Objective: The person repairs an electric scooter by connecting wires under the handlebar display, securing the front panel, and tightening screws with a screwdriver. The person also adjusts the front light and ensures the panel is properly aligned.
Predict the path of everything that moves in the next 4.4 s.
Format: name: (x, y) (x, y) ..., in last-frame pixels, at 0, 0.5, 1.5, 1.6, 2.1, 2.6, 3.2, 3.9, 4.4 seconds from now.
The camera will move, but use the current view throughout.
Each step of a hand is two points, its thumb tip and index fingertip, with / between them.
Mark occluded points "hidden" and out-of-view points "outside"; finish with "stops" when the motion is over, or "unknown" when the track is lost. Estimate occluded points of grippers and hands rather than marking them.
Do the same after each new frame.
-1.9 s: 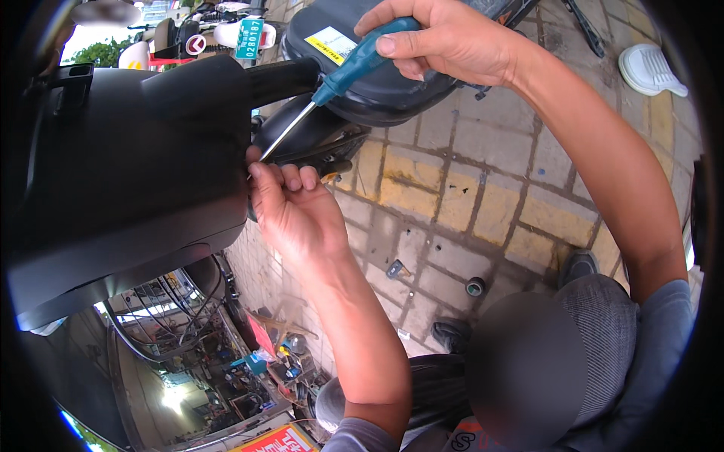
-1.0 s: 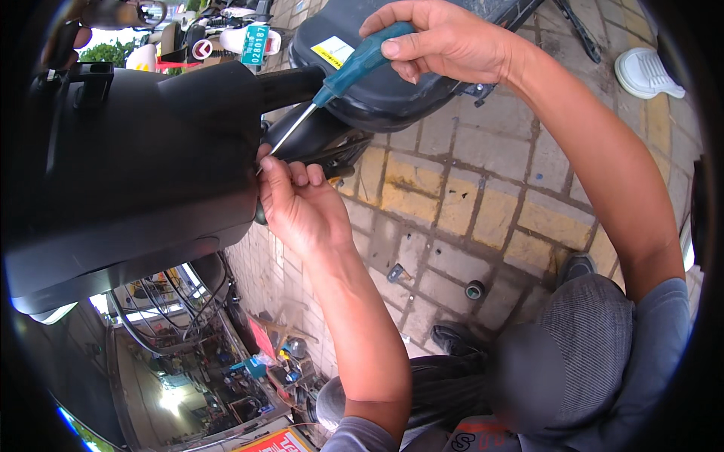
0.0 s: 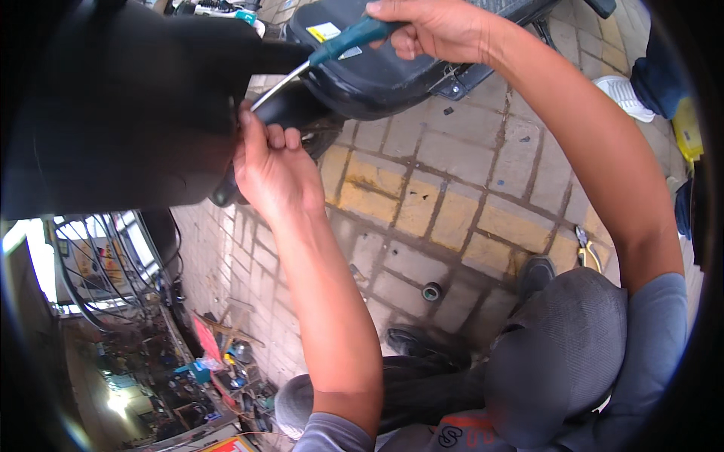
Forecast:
teal-handled screwdriver: (321, 56) (354, 25) (362, 16) (353, 21) (373, 11) (575, 162) (552, 214) (413, 178) (397, 198)
yellow-handled pliers: (586, 250) (586, 250) (586, 250) (586, 250) (586, 250) (586, 250) (418, 313) (292, 331) (264, 334)
small roll of black tape: (431, 292) hidden hidden hidden hidden hidden (283, 320) hidden hidden
left hand: (245, 114)/(248, 102) (272, 89)/(275, 85) (269, 82)/(283, 71) (265, 84)/(277, 71) (372, 160)/(381, 158) (453, 285)/(426, 280) (337, 302)/(355, 307) (306, 334)/(314, 311) (406, 218)/(420, 219)
right hand: (373, 10)/(376, 24) outside/(378, 7) outside/(377, 3) (379, 13)/(375, 10) (398, 39)/(400, 22) (577, 181)/(586, 167) (558, 248)/(567, 224) (430, 187)/(432, 179) (418, 212)/(423, 205)

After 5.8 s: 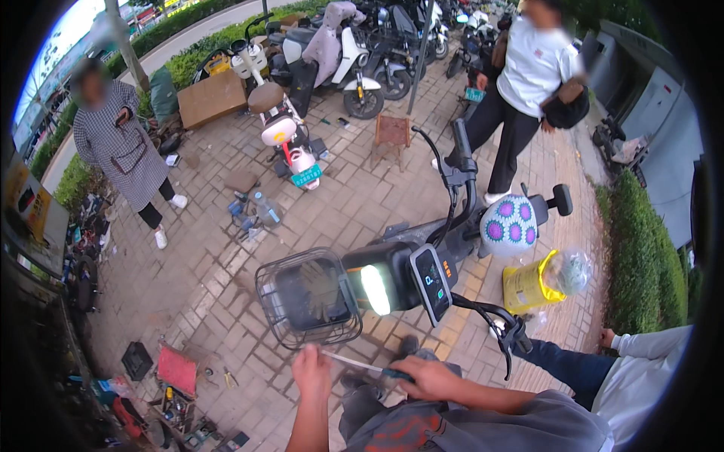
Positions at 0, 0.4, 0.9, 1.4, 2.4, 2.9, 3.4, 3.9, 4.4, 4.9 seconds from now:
teal-handled screwdriver: (379, 370) (442, 319) (454, 289) (443, 260) (524, 269) (454, 259) (418, 262) (406, 268) stops
left hand: (309, 346)/(316, 348) (361, 270)/(372, 275) (382, 237)/(392, 240) (388, 209)/(396, 213) (357, 247)/(359, 254) (360, 256)/(348, 265) (364, 255)/(352, 272) (355, 266)/(348, 275) (370, 262)/(369, 268) (359, 266)/(354, 273)
right hand: (399, 383)/(393, 368) (467, 336)/(458, 318) (477, 305)/(461, 295) (464, 280)/(458, 267) (530, 262)/(523, 261) (468, 246)/(463, 251) (433, 248)/(432, 251) (423, 255)/(426, 258) stops

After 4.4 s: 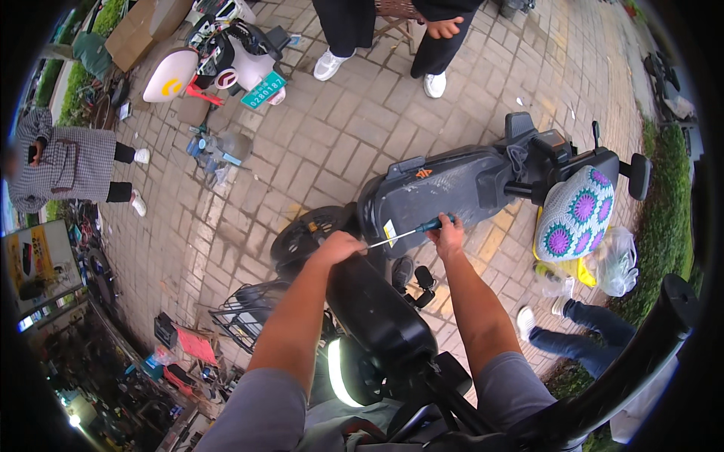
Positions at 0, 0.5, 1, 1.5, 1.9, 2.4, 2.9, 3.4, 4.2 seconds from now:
teal-handled screwdriver: (415, 231) (414, 229) (403, 225) (399, 219) (397, 218) (398, 219) (398, 219) (396, 221) (392, 223)
left hand: (362, 247)/(361, 250) (347, 246)/(343, 250) (346, 247)/(349, 250) (349, 247)/(346, 251) (346, 250)/(349, 252) (349, 248)/(349, 250) (350, 245)/(343, 252) (351, 246)/(342, 250) (337, 248)/(336, 256)
right hand: (440, 213)/(448, 212) (438, 212)/(444, 211) (427, 205)/(435, 203) (418, 200)/(429, 194) (416, 195)/(427, 190) (418, 197)/(429, 191) (416, 199)/(428, 193) (415, 201)/(425, 194) (409, 203)/(413, 195)

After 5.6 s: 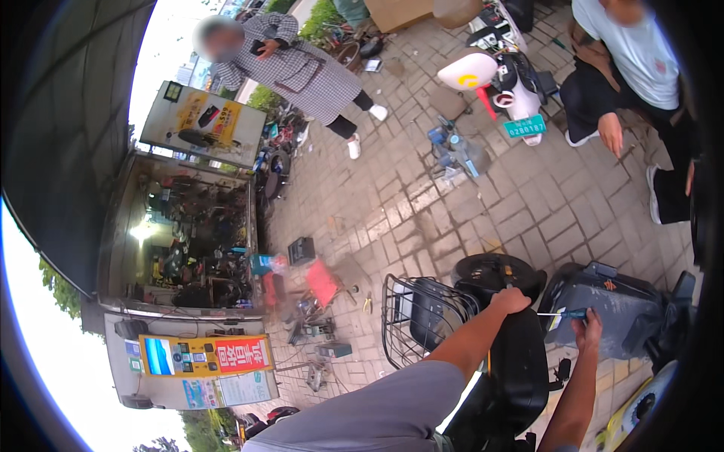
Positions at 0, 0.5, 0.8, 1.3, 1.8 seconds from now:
left hand: (526, 300)/(515, 300) (531, 302)/(522, 304) (526, 298)/(513, 298) (526, 300)/(516, 299) (505, 296)/(500, 299)

